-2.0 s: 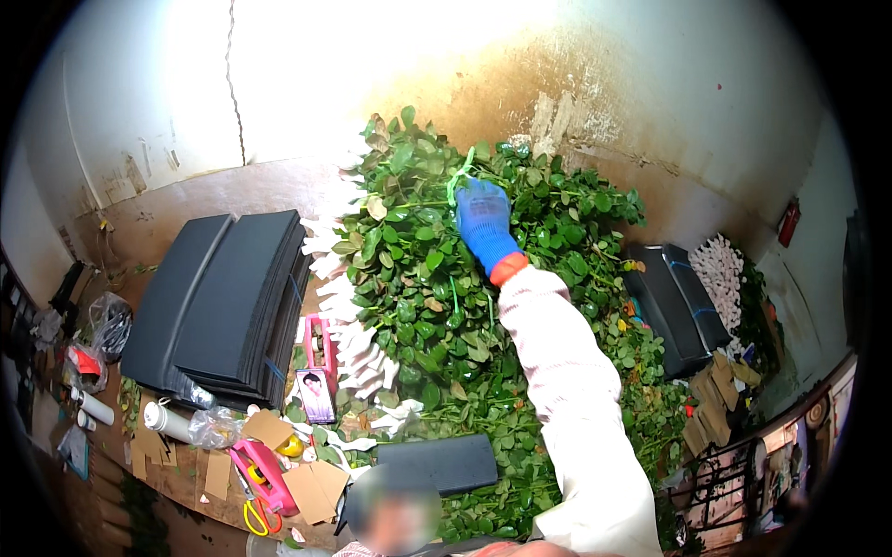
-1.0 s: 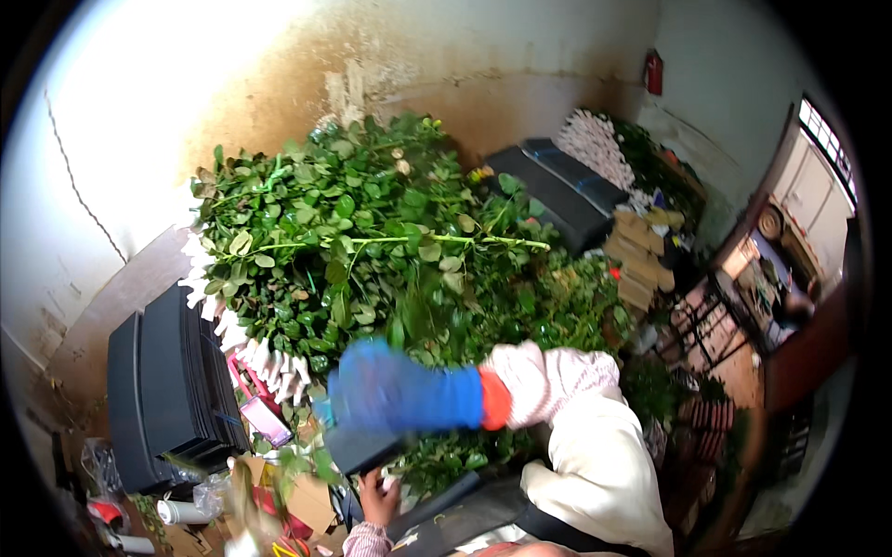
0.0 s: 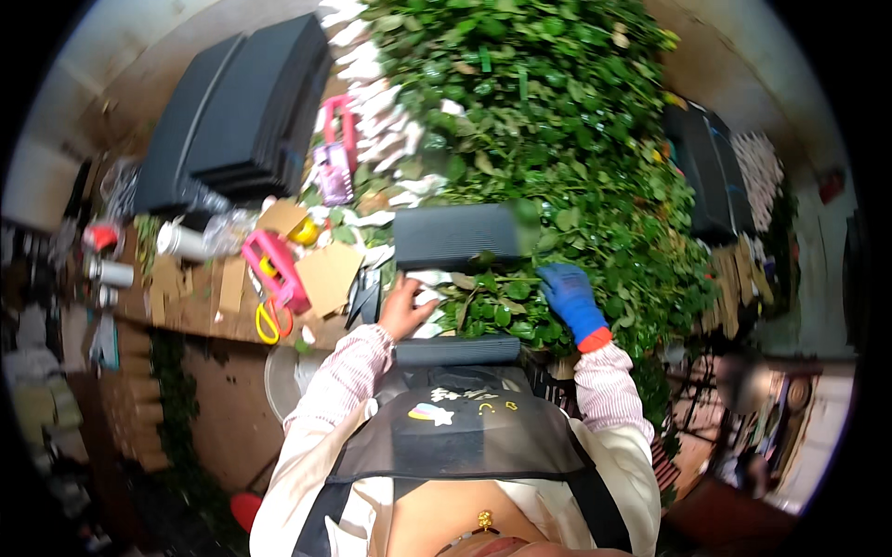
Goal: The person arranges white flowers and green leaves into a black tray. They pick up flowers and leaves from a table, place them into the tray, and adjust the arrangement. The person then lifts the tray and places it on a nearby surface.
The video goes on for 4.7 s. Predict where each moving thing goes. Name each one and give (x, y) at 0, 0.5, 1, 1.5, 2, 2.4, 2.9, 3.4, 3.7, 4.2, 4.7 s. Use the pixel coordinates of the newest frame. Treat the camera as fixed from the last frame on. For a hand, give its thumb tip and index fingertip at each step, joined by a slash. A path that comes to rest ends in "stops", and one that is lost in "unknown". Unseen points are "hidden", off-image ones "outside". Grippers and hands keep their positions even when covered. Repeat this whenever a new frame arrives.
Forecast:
long-stemmed leafy rose: (530, 277) (489, 273) (495, 274) stops
white mesh bud sleeve: (426, 277) (427, 273) (389, 278) (391, 275) hidden hidden hidden hidden hidden hidden hidden
white mesh bud sleeve: hidden (426, 312) (426, 312) (426, 312) (426, 312) (424, 312) (393, 329) hidden hidden hidden hidden
white mesh bud sleeve: (426, 330) (426, 330) (426, 330) (426, 330) (426, 330) (426, 330) (429, 330) (379, 329) hidden hidden hidden
left hand: (433, 304)/(422, 289) (431, 279)/(425, 266) (374, 276)/(380, 280) (379, 273)/(386, 282) (397, 287)/(397, 294) (417, 317)/(411, 323) (414, 331)/(403, 334) (373, 331)/(369, 338) (372, 360)/(362, 347) (444, 336)/(421, 285) (443, 321)/(426, 285)
right hand: (539, 285)/(539, 270) (459, 278)/(475, 278) (462, 285)/(477, 284) (462, 290)/(473, 284) (458, 295)/(469, 288) (457, 314)/(467, 284) (451, 330)/(456, 318) (459, 328)/(465, 321) (460, 324)/(467, 323) (453, 317)/(459, 303) (451, 321)/(455, 308)

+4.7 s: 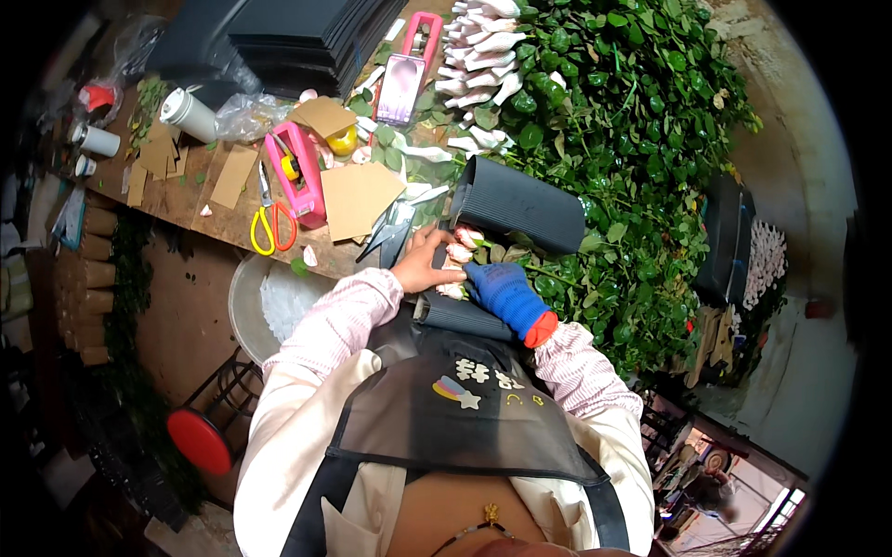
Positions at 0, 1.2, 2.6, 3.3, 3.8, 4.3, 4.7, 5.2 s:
black corrugated wrapping sheet: (519, 209) (519, 209) (513, 210) (498, 254) (498, 260) (511, 233) (506, 239) (509, 260)
brown cardboard piece: (360, 199) (360, 199) (360, 199) (360, 199) (360, 199) (355, 196) (360, 212) (474, 265)
left hand: (459, 284)/(452, 240) (459, 267)/(442, 229) (461, 250)/(449, 236) (462, 275)/(468, 245) (465, 281)/(499, 250) (489, 268)/(504, 243) (476, 289)/(491, 250) (463, 281)/(481, 248)
right hand: (467, 286)/(475, 274) (476, 256)/(483, 248) (584, 231)/(578, 214) (484, 298)/(483, 265) (461, 327)/(455, 295) (367, 215)/(358, 201) (396, 235)/(379, 219) (483, 267)/(480, 265)

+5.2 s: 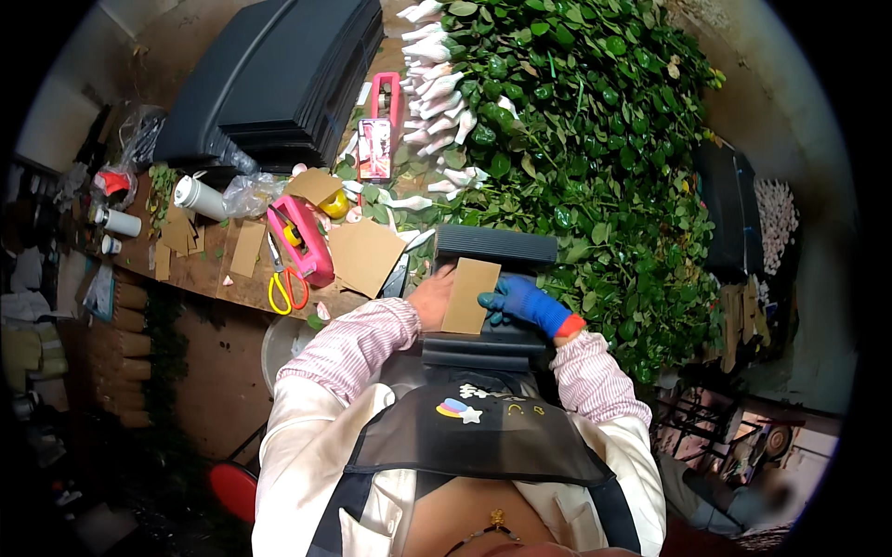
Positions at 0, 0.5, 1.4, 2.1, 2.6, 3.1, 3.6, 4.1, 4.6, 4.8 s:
long-stemmed leafy rose: hidden (585, 156) (583, 202) (571, 336) stops
long-stemmed leafy rose: hidden hidden hidden hidden hidden (577, 42) (582, 103) (579, 195) (573, 171) (582, 227)
left hand: (466, 313)/(477, 280) (449, 306)/(455, 297) (443, 303)/(451, 294) (450, 334)/(457, 272) (444, 334)/(460, 317) (445, 339)/(458, 322) (444, 341)/(457, 325) (447, 334)/(456, 320) stops
right hand: (480, 297)/(479, 296) (468, 299)/(486, 298) (563, 205)/(576, 189) (566, 337)/(562, 327) (585, 123)/(597, 92) (586, 62)/(582, 50) (598, 119)/(595, 96) (564, 258)/(561, 251) (578, 169)/(575, 165) (584, 230)/(589, 222)

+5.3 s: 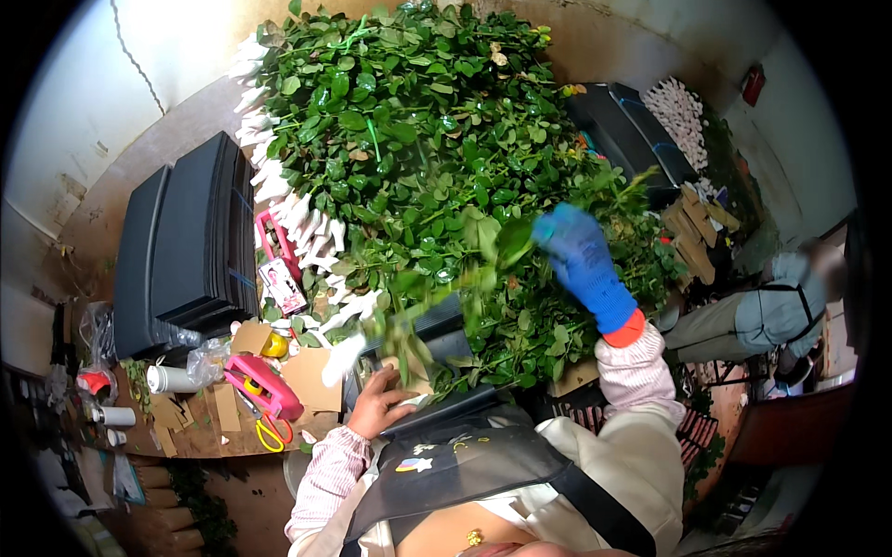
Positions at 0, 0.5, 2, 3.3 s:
long-stemmed leafy rose: (509, 253) (501, 354) stops
long-stemmed leafy rose: hidden hidden (429, 207) (455, 212)
right hand: (547, 245)/(523, 231) (541, 305)/(533, 296) (434, 204)/(428, 196) (460, 207)/(454, 203)

